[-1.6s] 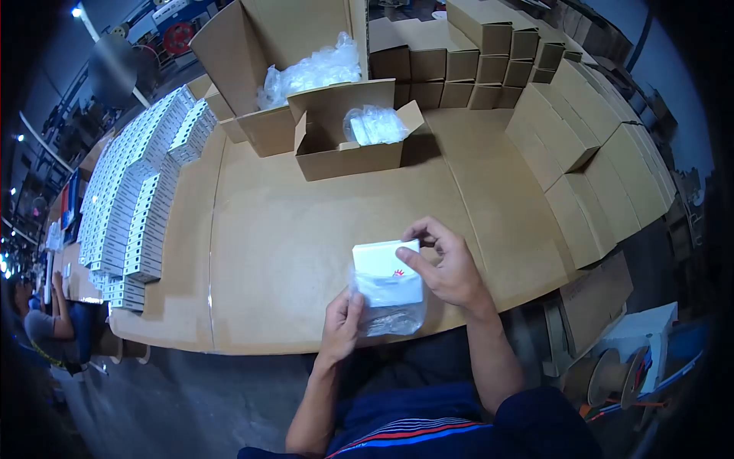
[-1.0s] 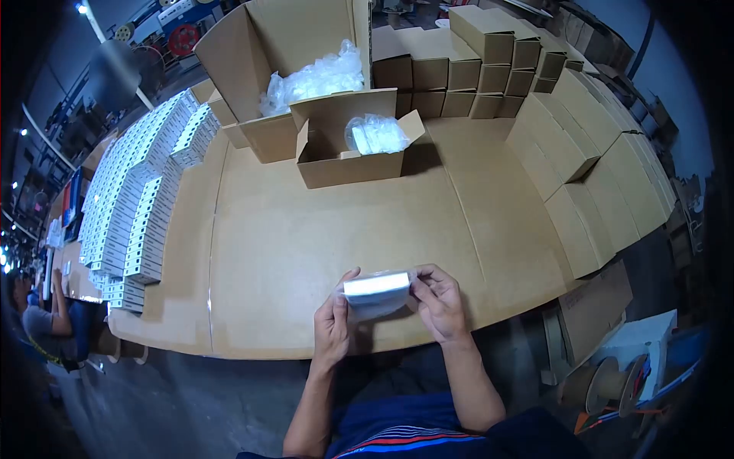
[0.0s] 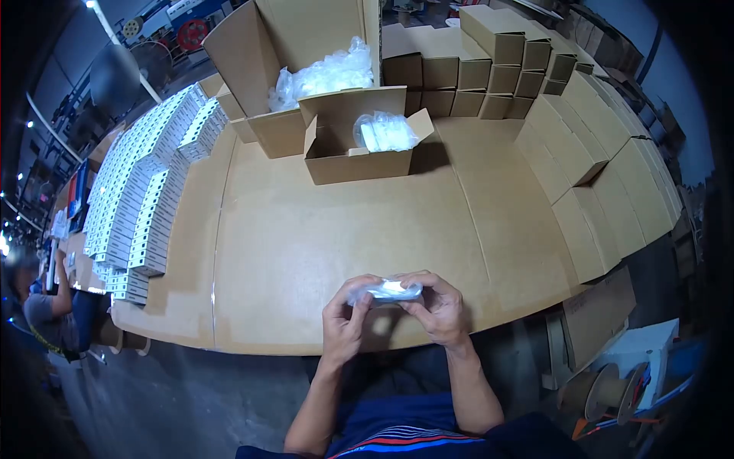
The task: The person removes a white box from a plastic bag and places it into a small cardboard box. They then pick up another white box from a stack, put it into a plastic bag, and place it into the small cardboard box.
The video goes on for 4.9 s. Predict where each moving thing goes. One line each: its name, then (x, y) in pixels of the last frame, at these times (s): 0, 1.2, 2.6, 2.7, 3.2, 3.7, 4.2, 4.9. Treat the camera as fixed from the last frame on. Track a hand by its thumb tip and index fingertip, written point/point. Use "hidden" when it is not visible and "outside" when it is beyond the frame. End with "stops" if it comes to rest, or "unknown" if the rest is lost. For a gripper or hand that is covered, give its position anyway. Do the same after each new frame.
small white box with logo: (388, 293) (395, 284) (358, 102) (350, 102) (355, 129) (359, 136) stops
clear plastic bag: (387, 291) (383, 278) (357, 96) (349, 98) (352, 125) (357, 135) stops
left hand: (369, 294)/(375, 281) (379, 301)/(376, 283) (347, 167)/(342, 141) (346, 174)/(345, 151) (345, 188)/(345, 160) (342, 194)/(343, 159) (213, 180)/(206, 165) (144, 172)/(139, 159)
right hand: (400, 300)/(402, 281) (403, 297)/(403, 277) (378, 119)/(387, 115) (363, 120)/(372, 114) (354, 141)/(359, 132) (360, 144)/(365, 145) (236, 158)/(226, 134) (166, 156)/(150, 138)

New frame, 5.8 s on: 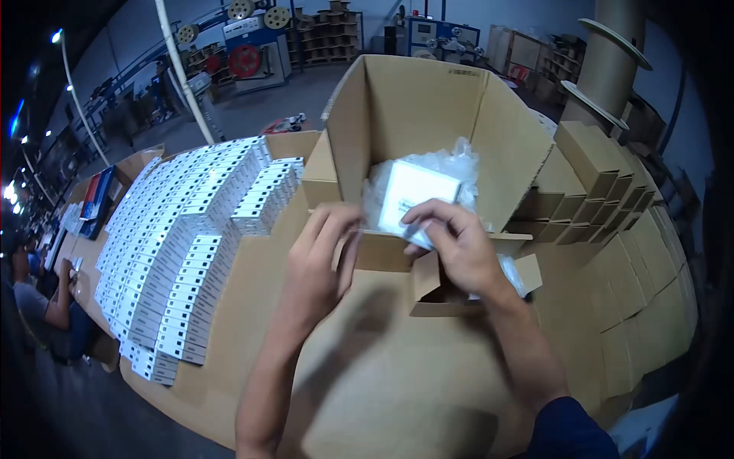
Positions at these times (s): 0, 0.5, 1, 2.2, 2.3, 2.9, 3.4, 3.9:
small white box with logo: (415, 201) (457, 149) (506, 250) (510, 422) (504, 422) (501, 423) (501, 417) (498, 408)
clear plastic bag: hidden (419, 167) (474, 281) (477, 446) (480, 441) (475, 445) (467, 423) (467, 434)
left hand: (353, 238)/(360, 218) (418, 165)/(412, 151) (472, 271)/(471, 269) (487, 449)/(480, 442) (487, 444)/(478, 442) (465, 432)/(458, 421) (447, 454)/(425, 407) (454, 436)/(445, 438)
right hand: (419, 227)/(403, 222) (433, 179)/(439, 157) (488, 283)/(487, 272) (485, 448)/(494, 442) (485, 447)/(493, 440) (496, 441)/(490, 441) (495, 434)/(487, 438) (486, 429)/(479, 427)

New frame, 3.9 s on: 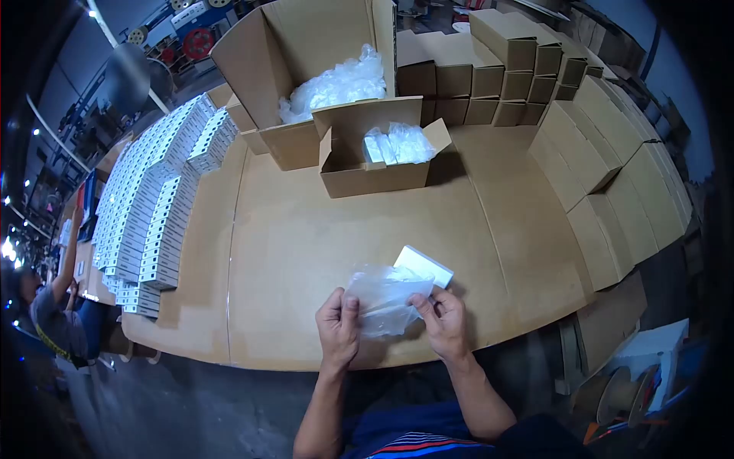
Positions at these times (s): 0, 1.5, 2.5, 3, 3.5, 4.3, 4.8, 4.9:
small white box with logo: (421, 273) (382, 276) (387, 280) (380, 275) (386, 296) (387, 298) (390, 306) (391, 306)
clear plastic bag: (385, 302) (386, 323) (390, 327) (385, 315) (385, 296) stops
left hand: (363, 298)/(358, 305) (402, 328)/(383, 293) (358, 302)/(374, 292) (344, 297)/(362, 282) (338, 293)/(341, 263) (361, 290)/(376, 287) (342, 288)/(363, 304) (341, 287)/(363, 301)
right hand: (411, 298)/(406, 300) (414, 282)/(390, 273) (415, 271)/(400, 269) (419, 283)/(416, 278) (426, 282)/(424, 264) (423, 292)/(424, 279) (404, 319)/(402, 298) (407, 318)/(405, 297)

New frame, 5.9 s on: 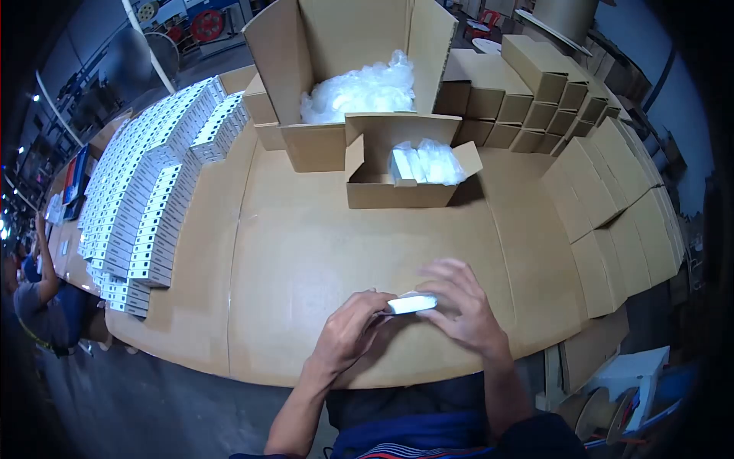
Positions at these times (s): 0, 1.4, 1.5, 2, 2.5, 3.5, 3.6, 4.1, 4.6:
small white box with logo: (408, 304) (392, 164) stops
clear plastic bag: (403, 305) (388, 160) stops
small white box with logo: hidden hidden hidden hidden (162, 143) (227, 130) (285, 107) (375, 42) (388, 50)
clear plastic bag: hidden hidden hidden hidden hidden hidden hidden (328, 100) (333, 60)
left hand: (388, 318)/(389, 304) (353, 214)/(340, 174) (353, 216)/(340, 175) (258, 215)/(237, 181) (159, 165)/(147, 140) (225, 169)/(212, 149) (251, 148)/(241, 128) (313, 101)/(313, 100) (326, 41)/(320, 27)
right hand: (424, 312)/(422, 294) (395, 174)/(400, 172) (394, 175)/(399, 174) (327, 167)/(331, 132) (180, 147)/(163, 120) (232, 131)/(224, 137) (298, 114)/(282, 119) (364, 54)/(361, 47) (359, 67)/(373, 56)

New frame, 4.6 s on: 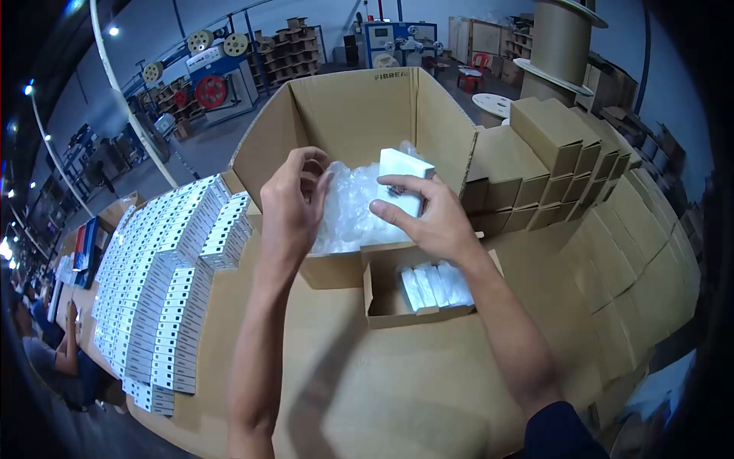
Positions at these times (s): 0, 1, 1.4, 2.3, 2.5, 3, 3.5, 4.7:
small white box with logo: (404, 181) (483, 404) (483, 416) (480, 423) (477, 418) (471, 413) (470, 423) (483, 415)
clear plastic bag: (342, 201) (436, 419) (442, 442) (443, 434) (441, 441) (454, 447) (428, 441) (434, 438)
left hand: (331, 175)/(322, 156) (431, 452)/(416, 441) (413, 434)/(421, 434) (444, 451)/(437, 440) (451, 451)/(442, 442) outside/(437, 447) (430, 452)/(404, 435) outside/(419, 432)
right hand: (373, 212)/(386, 185) (459, 432)/(465, 424) (467, 441)/(468, 433) (463, 443)/(465, 433) (453, 444)/(461, 431) (473, 430)/(461, 432) (457, 442)/(456, 440) (471, 439)/(471, 432)

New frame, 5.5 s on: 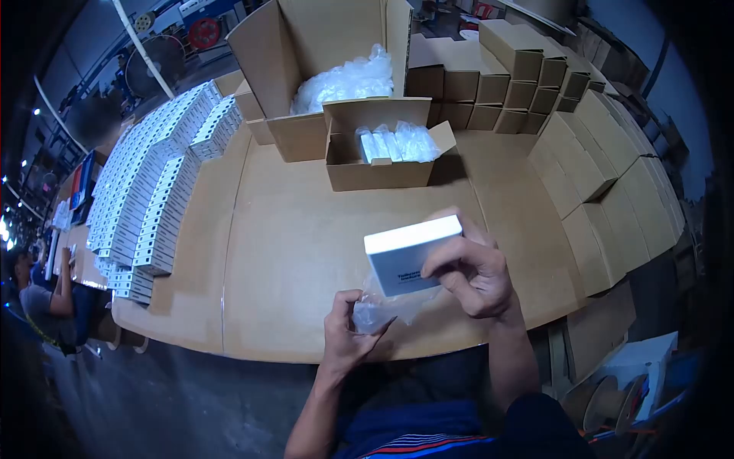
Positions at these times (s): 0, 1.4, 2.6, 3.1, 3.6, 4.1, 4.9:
small white box with logo: (413, 256) (378, 273) (384, 290) (384, 299) (383, 294) (386, 296) (388, 288)
clear plastic bag: (388, 305) (378, 295) (384, 291) (384, 297) (384, 290) (386, 292) (387, 282)
left hand: (393, 319)/(365, 299) (343, 289)/(351, 268) (342, 290)/(349, 268) (372, 294)/(373, 277) (349, 282)/(360, 278) (358, 281)/(361, 265) (365, 276)/(372, 283)
right hand: (440, 273)/(427, 271) (399, 278)/(404, 265) (419, 280)/(418, 271) (403, 283)/(393, 281) (394, 296)/(396, 277) (402, 288)/(395, 284) (419, 290)/(413, 272)

